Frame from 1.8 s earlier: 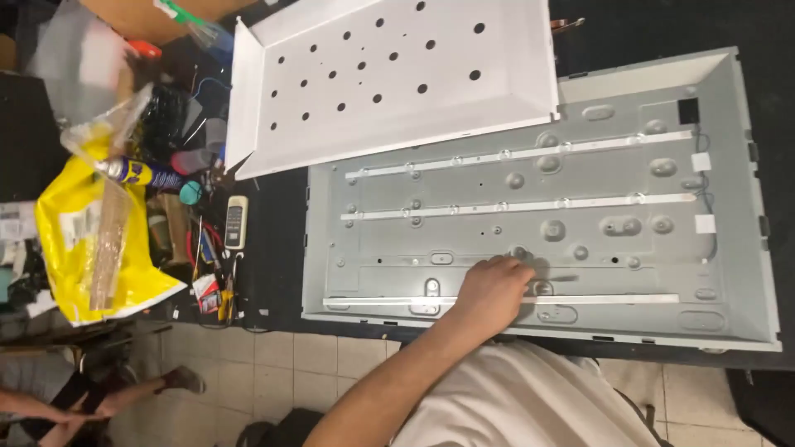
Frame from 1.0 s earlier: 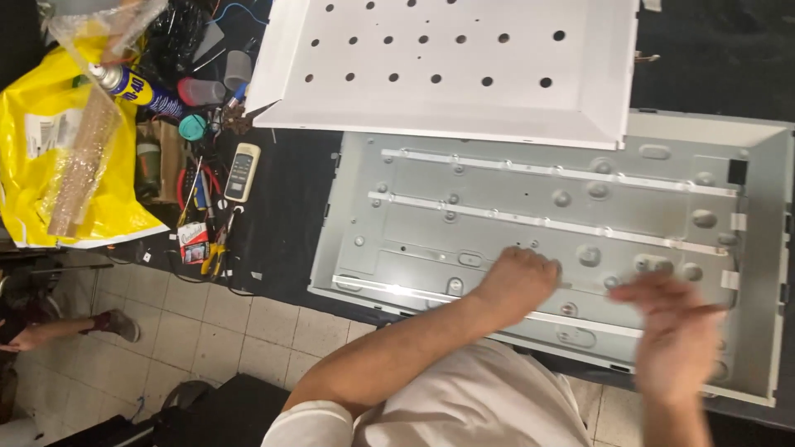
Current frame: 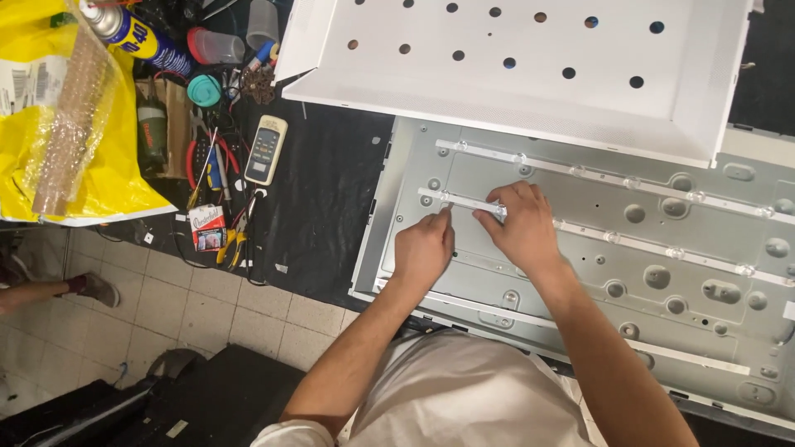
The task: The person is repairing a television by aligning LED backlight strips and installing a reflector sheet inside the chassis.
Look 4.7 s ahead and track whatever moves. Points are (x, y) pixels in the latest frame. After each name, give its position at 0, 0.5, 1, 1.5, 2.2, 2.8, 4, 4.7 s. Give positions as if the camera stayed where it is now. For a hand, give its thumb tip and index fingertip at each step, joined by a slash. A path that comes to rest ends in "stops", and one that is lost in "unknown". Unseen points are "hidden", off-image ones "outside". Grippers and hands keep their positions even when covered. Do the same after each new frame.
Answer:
white LED backlight strip with lenses: (594, 233) (591, 235) (587, 233) (570, 230) (558, 230) stops
thin metal pry tool: (448, 207) (480, 221) (534, 229) (597, 251) (607, 249) (614, 247) (648, 253) (639, 251)
left hand: (446, 226)/(449, 212) (474, 231)/(478, 228) (529, 236)/(516, 246) (568, 247)/(551, 258) (599, 256)/(585, 266) (597, 263)/(592, 265) (616, 272)/(621, 280) (618, 257)/(623, 262)
right hand: (481, 212)/(491, 201) (486, 213)/(488, 205) (480, 212)/(480, 203) (467, 204)/(474, 201) (469, 211)/(465, 203) (473, 209)/(471, 201) (469, 208)/(469, 199) (508, 223)/(501, 206)

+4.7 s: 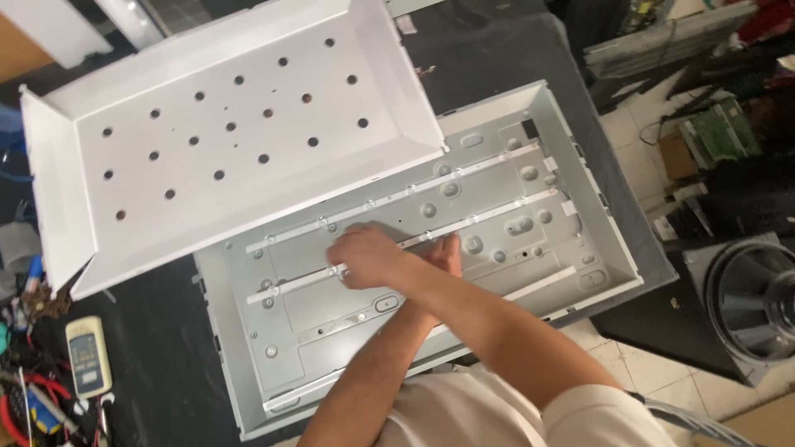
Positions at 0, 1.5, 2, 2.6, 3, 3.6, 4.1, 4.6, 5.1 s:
white LED backlight strip with lenses: (407, 242) (423, 240) (424, 241) (418, 242) (419, 243) (420, 240) (423, 237) (426, 229) (425, 238)
thin metal pry tool: (455, 232) hidden hidden hidden hidden hidden (470, 240) (526, 207) (539, 201)
left hand: (447, 245)/(450, 247) (435, 280)/(433, 283) (439, 272)/(437, 276) (450, 268)/(447, 273) (444, 262)/(442, 269) (454, 262)/(452, 271) (466, 250)/(464, 245) (522, 219)/(519, 221) (535, 216)/(531, 218)
right hand: (349, 275)/(337, 264) (392, 256)/(387, 245) (392, 256)/(389, 246) (394, 260)/(390, 249) (391, 259)/(390, 250) (389, 250)/(395, 242) (399, 245)/(402, 248) (409, 238)/(407, 247) (412, 249)/(415, 261)

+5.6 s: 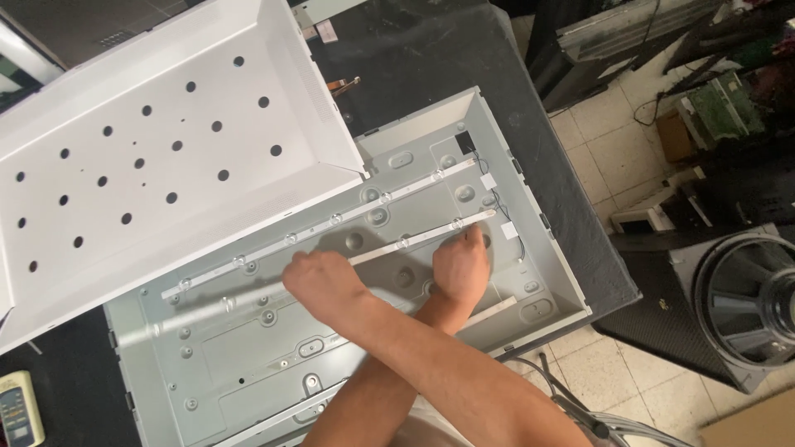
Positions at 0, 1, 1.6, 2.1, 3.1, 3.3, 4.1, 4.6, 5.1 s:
white LED backlight strip with lenses: (318, 273) (298, 305) (335, 333) (362, 364) (335, 360) (333, 361) (362, 344) (359, 339) (363, 333)
thin metal pry tool: (475, 223) (470, 269) (277, 379) outside outside stops
left hand: (475, 243)/(472, 248) (460, 291)/(457, 300) outside outside (278, 408)/(278, 393) (281, 405)/(281, 388) (310, 379)/(314, 365) (310, 371)/(311, 358) (316, 358)/(316, 347)
right hand: (316, 280)/(315, 296) (299, 324)/(285, 339) (315, 359)/(311, 355) (343, 372)/(338, 366) (512, 300)/(529, 263) (521, 286)/(522, 258) (536, 265)/(527, 260) (522, 269)/(518, 263) (523, 264)/(522, 258)

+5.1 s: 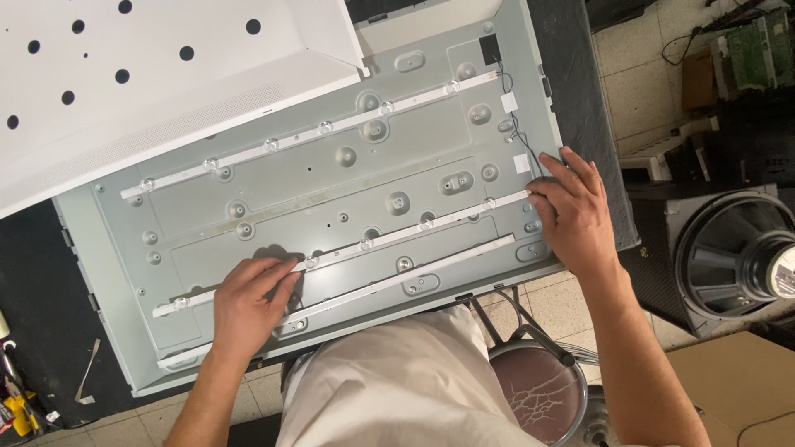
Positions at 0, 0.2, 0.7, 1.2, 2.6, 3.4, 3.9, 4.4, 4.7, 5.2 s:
left hand: (296, 272)/(296, 260) (297, 273)/(297, 261) (295, 273)/(296, 264) (296, 274)/(297, 264) (295, 275)/(295, 266) (294, 276)/(294, 268) (292, 275)/(294, 267) (265, 280)/(261, 275) (262, 282)/(256, 276) (250, 286)/(240, 274)
right hand: (529, 195)/(529, 188) (530, 195)/(530, 188) (528, 197)/(528, 191) (462, 226)/(458, 217) (426, 267)/(447, 224) (424, 268)/(447, 223) (424, 269)/(447, 224) (425, 262)/(441, 223) (447, 230)/(448, 210) (441, 225)/(438, 212)

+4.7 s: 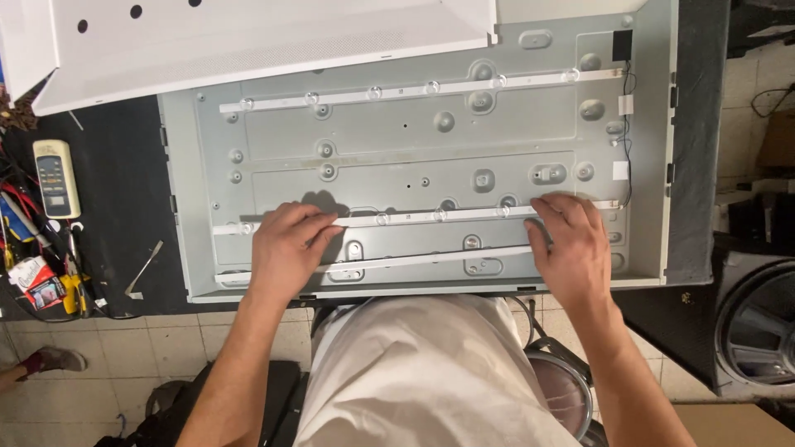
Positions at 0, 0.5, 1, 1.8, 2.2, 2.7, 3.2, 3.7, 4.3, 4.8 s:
white LED backlight strip with lenses: (414, 217) (412, 215) (404, 213) (412, 213) (415, 213) (409, 219) (407, 220) (396, 217) (377, 214) (382, 213)
left hand: (338, 225)/(335, 217) (328, 225)/(323, 212) (324, 221)/(318, 207) (327, 224)/(321, 210) (308, 226)/(305, 207) (264, 232)/(263, 219) (268, 232)/(270, 226) (273, 229)/(277, 223) (248, 244)/(238, 223) (267, 252)/(238, 220)
right hand: (527, 220)/(535, 200) (523, 213)/(526, 200) (502, 230)/(506, 222) (498, 222)/(499, 218) (506, 216)/(501, 220) (506, 229)/(507, 225) (448, 263)/(444, 259) (327, 253)/(316, 229) (302, 260)/(298, 220) (296, 257)/(295, 221)

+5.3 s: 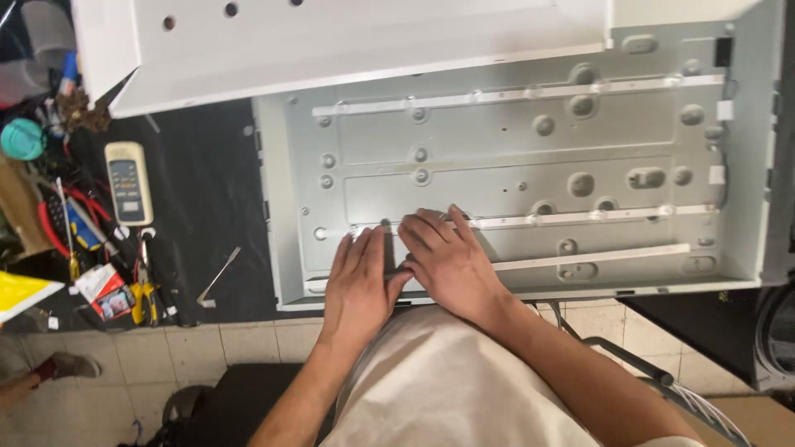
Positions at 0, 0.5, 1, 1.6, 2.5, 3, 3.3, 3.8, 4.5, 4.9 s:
left hand: (414, 270)/(381, 228) (460, 267)/(436, 226) (497, 260)/(469, 219) (555, 272)/(533, 214) (601, 286)/(586, 218) (599, 291)/(583, 223) (599, 284)/(584, 221) (598, 276)/(586, 218) (591, 275)/(584, 221) (538, 275)/(528, 250)
right hand: (407, 260)/(403, 229) (446, 266)/(452, 252) (492, 262)/(502, 240) (540, 259)/(561, 227) (589, 249)/(619, 212) (645, 236)/(675, 209) (703, 216)/(717, 200) (712, 205)/(712, 200) (701, 214)/(700, 203) (697, 235)/(712, 201)

